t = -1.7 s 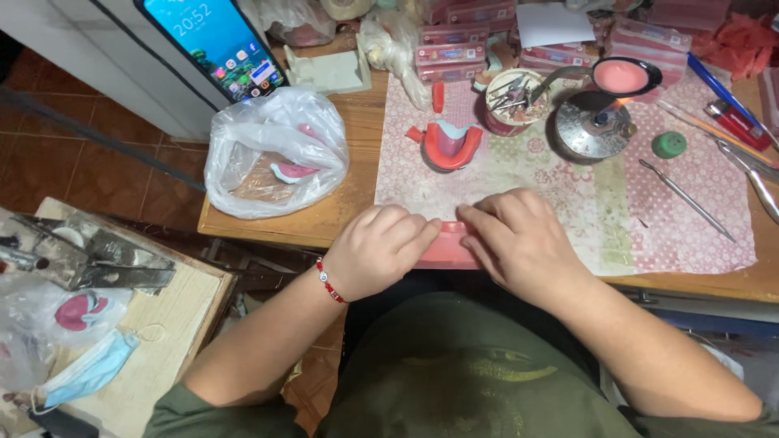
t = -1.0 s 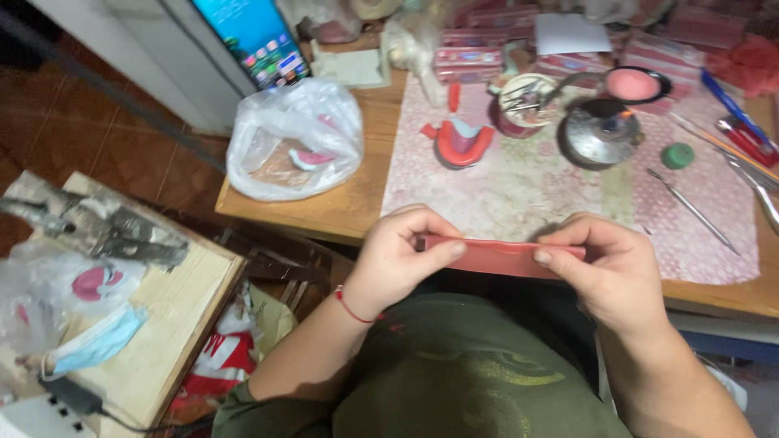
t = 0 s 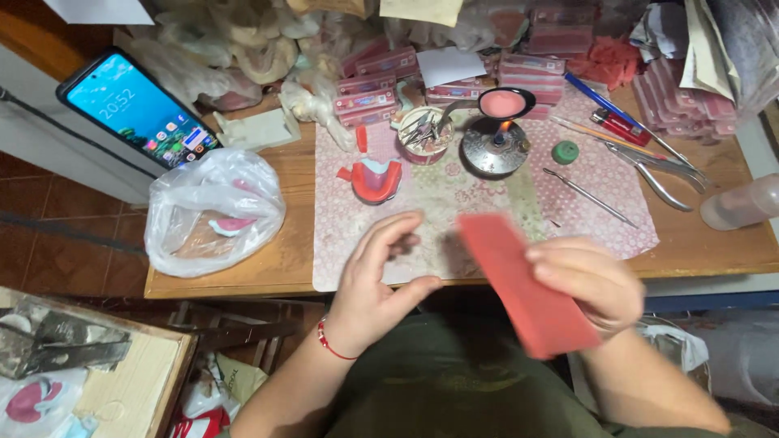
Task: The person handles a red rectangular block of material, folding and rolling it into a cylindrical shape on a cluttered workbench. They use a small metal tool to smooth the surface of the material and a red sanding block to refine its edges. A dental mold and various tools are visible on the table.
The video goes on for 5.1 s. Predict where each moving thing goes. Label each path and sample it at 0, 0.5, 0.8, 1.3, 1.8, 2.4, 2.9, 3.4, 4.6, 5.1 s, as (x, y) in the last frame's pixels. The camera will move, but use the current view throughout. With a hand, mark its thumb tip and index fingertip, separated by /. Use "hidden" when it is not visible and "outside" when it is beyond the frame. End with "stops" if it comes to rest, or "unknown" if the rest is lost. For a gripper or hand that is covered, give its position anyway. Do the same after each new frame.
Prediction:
red wax sheet: (527, 285) (560, 109) (479, 172) (535, 127) (556, 118) (507, 152) (473, 175) (548, 124) (391, 258) (389, 262)
left hand: (437, 276)/(418, 229) (391, 249)/(389, 241) (391, 249)/(387, 241) (393, 250)/(388, 246) (393, 250)/(389, 249) (393, 250)/(389, 249) (387, 248)/(393, 248) (389, 250)/(395, 250) (376, 265)/(379, 238) (375, 262)/(380, 249)
right hand: (528, 301)/(538, 265) (562, 113)/(576, 139) (497, 184)/(498, 185) (542, 137)/(552, 155) (561, 123)/(572, 146) (520, 171)/(527, 171) (487, 188)/(498, 200) (558, 135)/(570, 151) (401, 246)/(402, 236) (401, 248)/(412, 253)

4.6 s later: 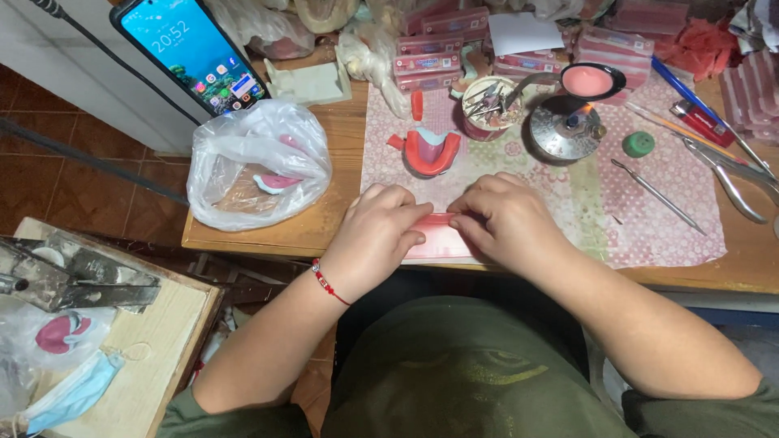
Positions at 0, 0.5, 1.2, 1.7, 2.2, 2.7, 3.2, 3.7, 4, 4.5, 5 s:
red wax sheet: (439, 235) (441, 238) (460, 233) (496, 242) (605, 282) (652, 92) (593, 122) (545, 153) (632, 96) (557, 145) (564, 143)
left hand: (423, 241)/(429, 212) (426, 237)/(432, 224) (432, 239)/(427, 219) (447, 241)/(445, 223) (493, 251)/(485, 203) (453, 214)/(452, 203) (449, 215)/(449, 209) stops
right hand: (452, 223)/(455, 214) (455, 226)/(466, 233) (490, 238)/(492, 216) (542, 239)/(540, 220) (608, 293)/(622, 260) (651, 95)/(667, 123) (601, 128)/(617, 147) (559, 161)/(567, 175) (633, 97)/(651, 128) (570, 155)/(585, 169) (577, 157)/(588, 163)

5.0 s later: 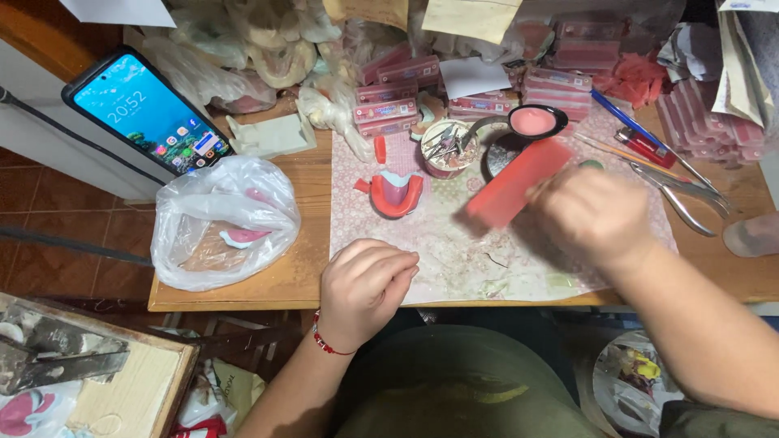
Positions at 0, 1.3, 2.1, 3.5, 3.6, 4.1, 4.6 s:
red wax sheet: (517, 183) (550, 164) (424, 278) (421, 282) (425, 283) (437, 272) (469, 272)
left hand: (413, 262)/(413, 260) (412, 263)/(421, 263) (403, 265)/(413, 255) (408, 281)/(404, 283) (407, 283)/(405, 281) (407, 285)/(401, 268) (424, 283)/(423, 261)
right hand: (531, 195)/(541, 200) (568, 174)/(573, 191) (437, 267)/(433, 251) (440, 284)/(440, 280) (443, 278)/(442, 266) (474, 277)/(467, 258) (512, 273)/(510, 249)

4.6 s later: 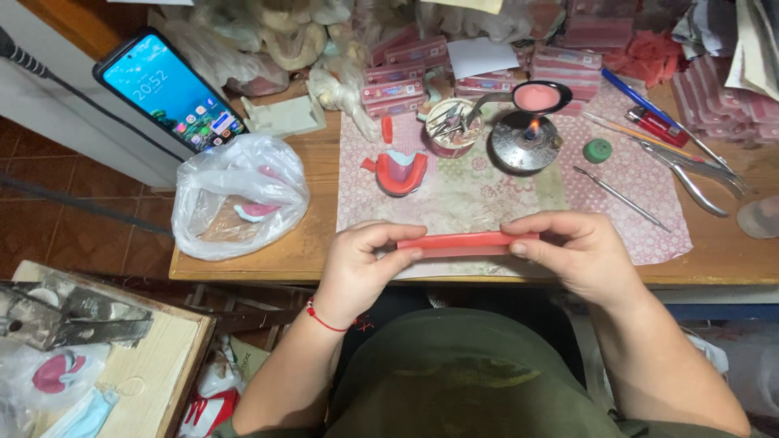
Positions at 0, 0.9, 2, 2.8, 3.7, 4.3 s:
red wax sheet: (467, 245) (588, 116) (500, 162) (542, 137) (591, 111) (556, 128)
left hand: (423, 254)/(422, 232) (432, 252)/(438, 249) (425, 252)/(428, 254) stops
right hand: (511, 247)/(509, 224) (613, 109)/(615, 119) (526, 149)/(540, 156) (568, 127)/(584, 143) (614, 105)/(626, 121) (583, 119)/(598, 136)

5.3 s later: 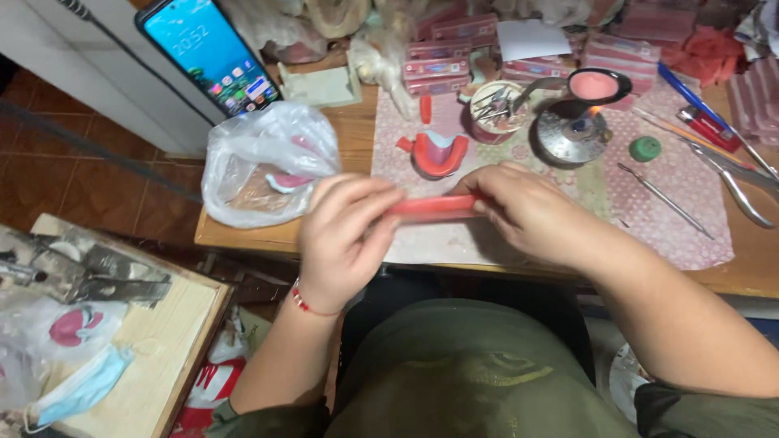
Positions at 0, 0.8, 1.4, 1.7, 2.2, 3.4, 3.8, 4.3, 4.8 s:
red wax sheet: (432, 208) (443, 217) (443, 216) (447, 217) (474, 213) (487, 210) (490, 217) (492, 211) (494, 206)
left hand: (400, 213)/(403, 194) (426, 214)/(422, 219) (423, 214)/(422, 215) (436, 223)/(431, 204) (453, 222)/(450, 202) (479, 223)/(472, 201) (497, 226)/(483, 210) (482, 222)/(480, 199) (456, 222)/(457, 198)
right hand: (473, 206)/(465, 196) (461, 216)/(468, 219) (465, 213)/(467, 216) (466, 211)/(463, 212) (491, 224)/(490, 196) (510, 216)/(505, 203) (503, 219)/(497, 209) (504, 219)/(509, 203) (512, 214)/(520, 197)

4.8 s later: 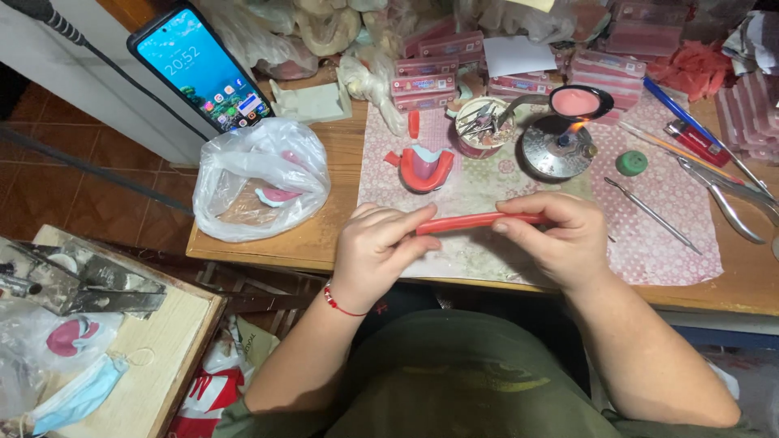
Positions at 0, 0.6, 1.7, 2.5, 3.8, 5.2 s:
red wax sheet: (475, 221) (462, 231) (488, 241) (478, 244) (498, 247) (484, 238)
left hand: (436, 237)/(436, 214) (454, 244)/(460, 224) (471, 249)/(474, 228) (455, 251)/(452, 231) (491, 251)/(475, 239) (471, 249)/(463, 233)
right hand: (494, 229)/(502, 213) (478, 241)/(473, 216) (503, 255)/(516, 237) (513, 255)/(521, 242) (501, 256)/(505, 242) (525, 245)/(523, 225)

